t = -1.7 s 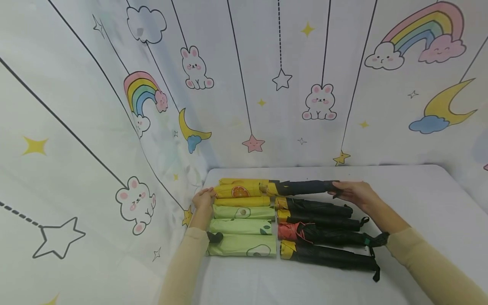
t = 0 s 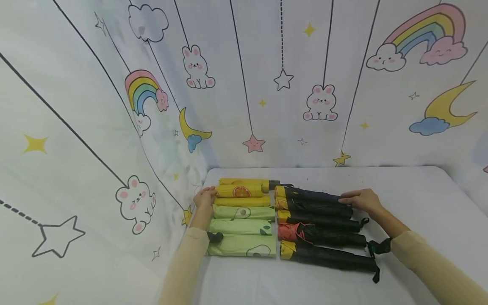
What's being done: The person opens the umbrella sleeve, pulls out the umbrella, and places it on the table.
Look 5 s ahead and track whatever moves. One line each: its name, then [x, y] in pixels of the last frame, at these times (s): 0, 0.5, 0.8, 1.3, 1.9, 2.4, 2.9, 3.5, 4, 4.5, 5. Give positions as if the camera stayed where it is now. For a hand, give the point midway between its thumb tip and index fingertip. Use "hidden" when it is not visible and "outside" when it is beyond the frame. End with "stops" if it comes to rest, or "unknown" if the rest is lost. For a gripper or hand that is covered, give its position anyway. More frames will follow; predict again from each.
navy folded umbrella with yellow trim: [310, 196] [307, 194] [305, 186] stops
right hand: [344, 198] [339, 193] [331, 189] [313, 184] [298, 182] [289, 183] [283, 185] [280, 187] [280, 184] [277, 178] [275, 172]

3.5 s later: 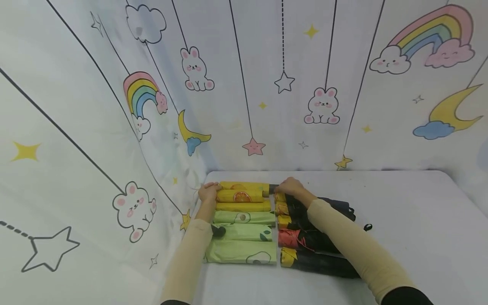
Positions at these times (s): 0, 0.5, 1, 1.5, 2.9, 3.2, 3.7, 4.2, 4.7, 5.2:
navy folded umbrella with yellow trim: [274, 188] [273, 189] [272, 184] [271, 179] [274, 180] [275, 180] [277, 180] [278, 179] [280, 180] [282, 180]
right hand: [280, 191] [281, 188] [277, 182] [275, 176] [286, 175] [288, 175] [294, 174] [295, 174] [300, 175] [303, 175]

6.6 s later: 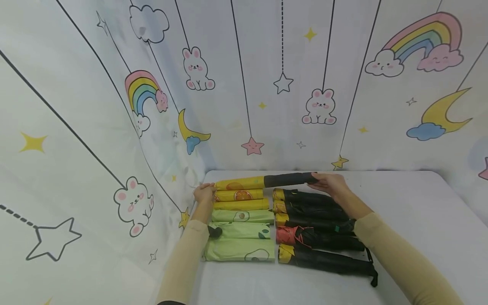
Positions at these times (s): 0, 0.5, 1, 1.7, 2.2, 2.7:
navy folded umbrella with yellow trim: [288, 179] [290, 179] [294, 180] [305, 183] [307, 185] [308, 188]
right hand: [315, 175] [319, 176] [326, 177] [337, 180] [340, 181] [341, 186]

